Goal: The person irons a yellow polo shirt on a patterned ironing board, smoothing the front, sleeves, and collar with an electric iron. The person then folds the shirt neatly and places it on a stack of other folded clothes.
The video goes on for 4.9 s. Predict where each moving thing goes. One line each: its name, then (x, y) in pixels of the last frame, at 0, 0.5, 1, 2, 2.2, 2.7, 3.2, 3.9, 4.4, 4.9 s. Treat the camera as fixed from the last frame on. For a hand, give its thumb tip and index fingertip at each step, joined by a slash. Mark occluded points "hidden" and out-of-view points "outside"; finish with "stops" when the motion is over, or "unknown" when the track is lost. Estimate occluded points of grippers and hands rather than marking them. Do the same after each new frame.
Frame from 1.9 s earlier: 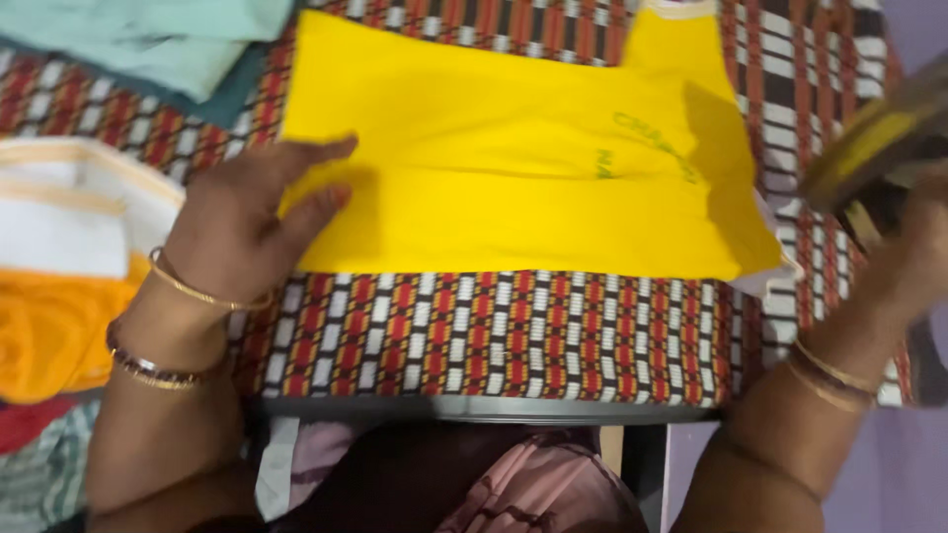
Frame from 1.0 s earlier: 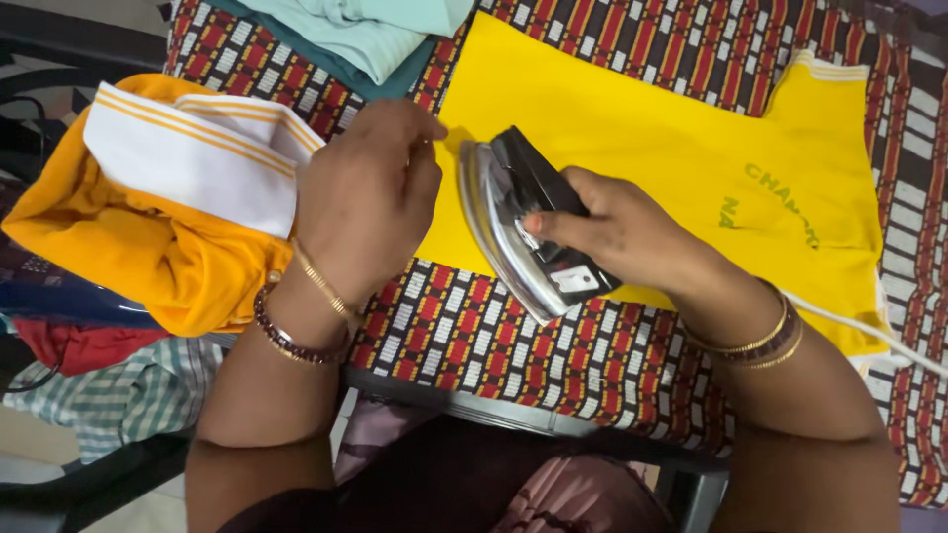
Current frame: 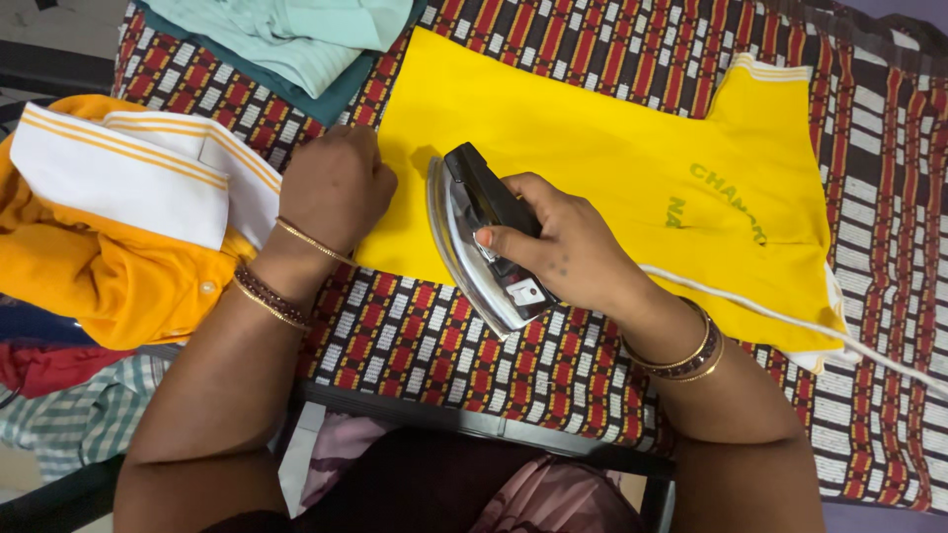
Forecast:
black and silver electric iron: (486, 240) (485, 240) (484, 240) (415, 232) (404, 205) (470, 245) (509, 204) (620, 222) (697, 301) (720, 259)
left hand: (382, 162)/(369, 161) (382, 169)/(371, 162) (378, 157)/(377, 135) (328, 116)/(329, 111) (332, 106)/(332, 104) (375, 169)/(387, 148) (404, 233)/(407, 201) (416, 236)/(421, 193) (485, 232)/(464, 159) (555, 303)/(575, 228)
right hand: (481, 237)/(495, 206) (480, 241)/(492, 206) (477, 240)/(492, 204) (407, 220)/(413, 175) (389, 184)/(397, 141) (473, 234)/(495, 185) (516, 191)/(534, 151) (632, 212)/(649, 173) (708, 295)/(730, 255) (730, 249)/(747, 210)

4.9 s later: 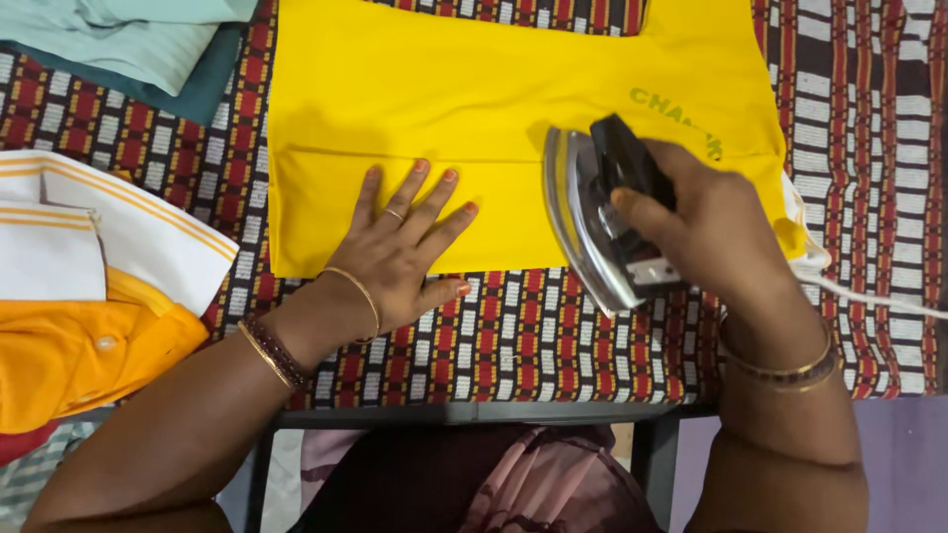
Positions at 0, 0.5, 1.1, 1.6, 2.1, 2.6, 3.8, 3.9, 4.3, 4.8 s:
yellow polo shirt: (526, 148) (526, 148) (526, 148) (526, 148) (526, 148) (526, 148) (526, 148) (526, 148) (543, 155) (546, 173)
black and silver electric iron: (610, 215) (662, 243) (791, 229) (778, 187) (803, 210) outside (920, 173) stops
left hand: (465, 288)/(471, 205) (466, 282)/(476, 204) (468, 282)/(481, 204) (466, 283)/(479, 200) (466, 282)/(478, 199) (458, 279)/(474, 196) (410, 244)/(437, 203) (402, 240)/(427, 200) (346, 228)/(383, 202) (339, 270)/(366, 224)
right hand: (623, 200)/(640, 153) (677, 244)/(701, 203) (792, 262)/(804, 205) (782, 175)/(797, 132) (806, 200)/(828, 174) outside (764, 283)/(799, 275) (714, 285)/(753, 238) (738, 254)/(722, 210) (732, 277)/(718, 234)

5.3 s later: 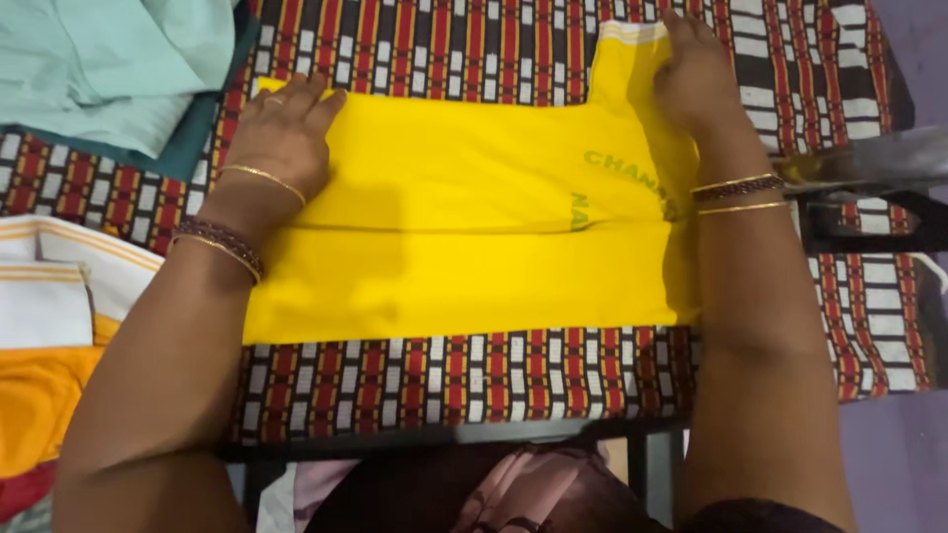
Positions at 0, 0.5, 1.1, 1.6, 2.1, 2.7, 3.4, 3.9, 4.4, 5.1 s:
yellow polo shirt: (481, 215) (491, 217) (503, 221) (496, 223) (497, 277) (491, 287) (489, 286) (489, 287) (514, 274) (501, 275)
left hand: (322, 139)/(340, 87) (330, 139)/(334, 84) (309, 123)/(322, 89) (293, 125)/(305, 124) (265, 302)/(281, 290) (426, 339)/(438, 287) (453, 233)/(447, 225) (451, 228)/(447, 222) (493, 352)/(523, 284) (490, 353)/(524, 283)
right hand: (665, 63)/(663, 7) (684, 62)/(679, 46) (665, 136)/(661, 105) (667, 133)/(679, 110) (697, 309)/(689, 292) (682, 262)/(689, 218) (676, 203)/(719, 213) (684, 188)/(719, 194) (610, 276)/(623, 209) (764, 220)/(785, 245)

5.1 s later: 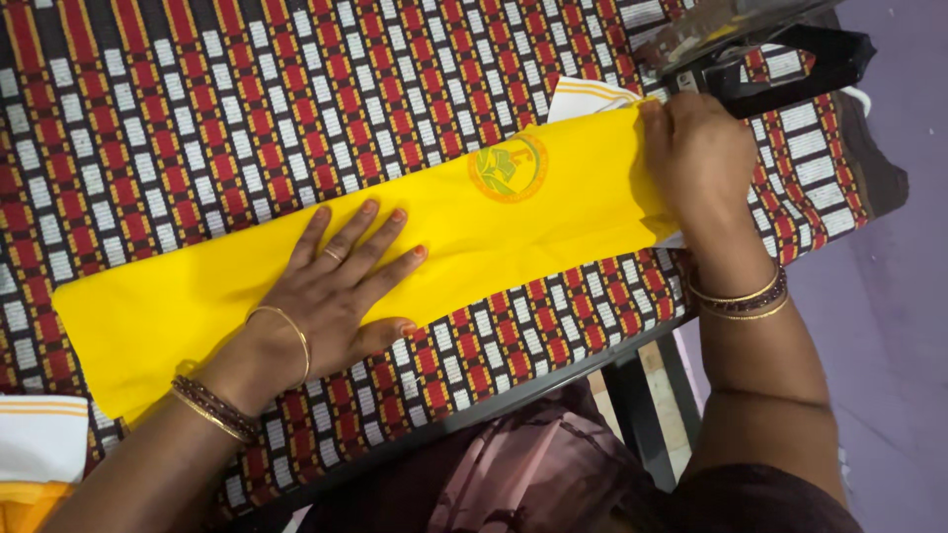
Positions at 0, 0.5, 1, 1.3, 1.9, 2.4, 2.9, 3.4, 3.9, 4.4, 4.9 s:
black and silver electric iron: (755, 52) (755, 52) (755, 52) (755, 52) (755, 52) (755, 52) (613, 69) (85, 343) outside (86, 321) (87, 338)
left hand: (407, 329)/(420, 249) (406, 331)/(421, 248) (408, 333)/(415, 248) (408, 326)/(415, 245) (413, 339)/(434, 265) (419, 357)/(447, 287) (88, 325)/(67, 259) outside outside (37, 334)/outside (98, 289)/(96, 225)
right hand: (645, 110)/(671, 130) (671, 106)/(660, 89) (633, 107)/(633, 103) (616, 159)/(615, 123) (730, 158)/(758, 154) (735, 81)/(772, 42) (667, 59)/(652, 78) (209, 299)/(247, 238) (23, 349)/(59, 286) (124, 254)/(184, 219) (223, 310)/(182, 221)

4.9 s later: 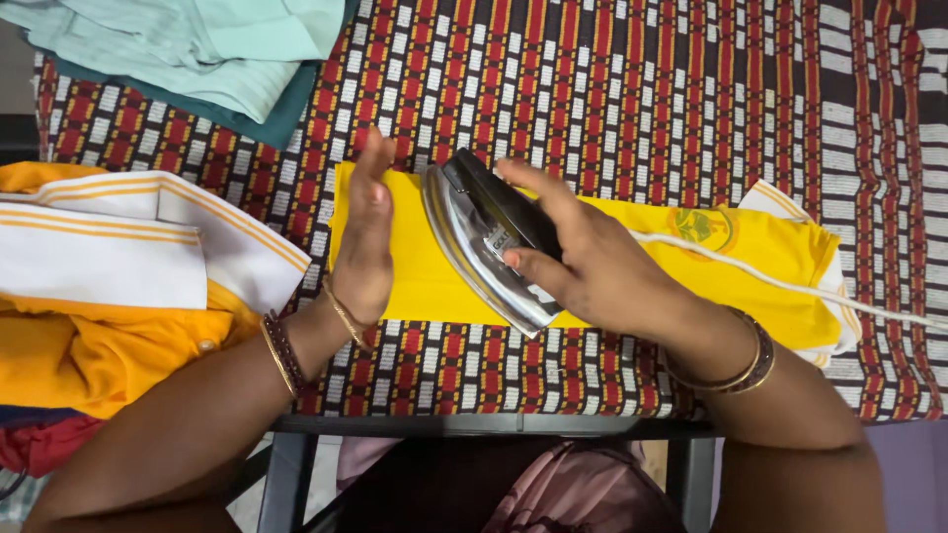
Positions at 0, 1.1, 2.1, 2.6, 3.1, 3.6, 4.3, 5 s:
black and silver electric iron: (496, 240) (631, 227) (659, 242) (830, 225) (807, 201) (825, 253) (882, 265) (889, 186)
left hand: (382, 194)/(379, 140) (477, 270)/(469, 199) (486, 272)/(469, 189) (489, 264)/(473, 183) (481, 271)/(466, 191) (488, 265)/(493, 183) (651, 323)/(698, 263) (656, 325)/(699, 264)
right hand: (502, 253)/(497, 169) (637, 221)/(628, 159) (666, 249)/(688, 161) (835, 240)/(892, 143) (814, 183)/(855, 114) (829, 253)/(881, 176) (894, 267)/outside (943, 156)/(947, 167)

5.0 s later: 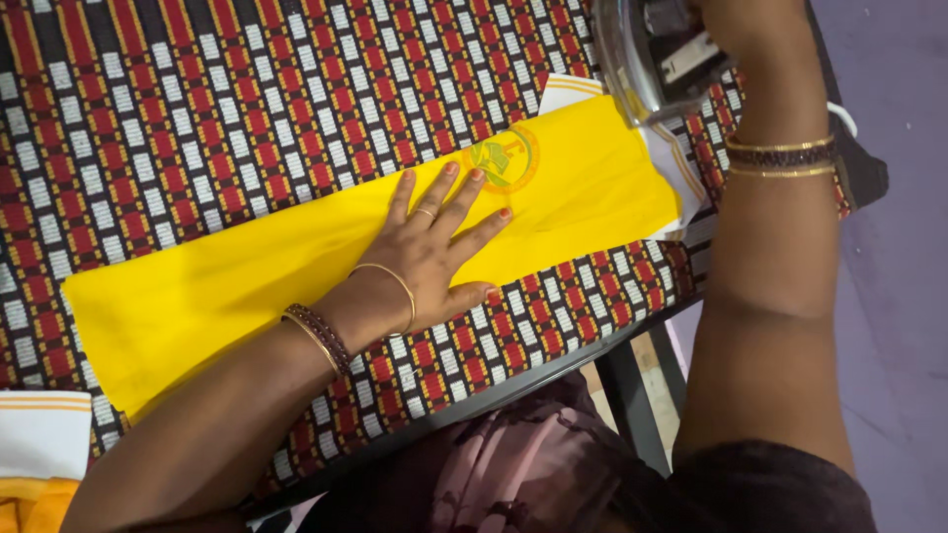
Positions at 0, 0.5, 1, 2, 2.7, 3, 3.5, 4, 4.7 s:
yellow polo shirt: (385, 234) (385, 234) (385, 234) (420, 243) (387, 235) (322, 192) (307, 202) (356, 185) (401, 160)
black and silver electric iron: (659, 52) (659, 40) (659, 28) (635, 55) stops
left hand: (493, 292)/(506, 214) (491, 296)/(508, 216) (488, 294)/(503, 217) (236, 264)/(210, 213) (77, 279)/(36, 257) (47, 272)/outside (16, 291)/outside (157, 167)/(69, 85) (206, 220)/(152, 196)

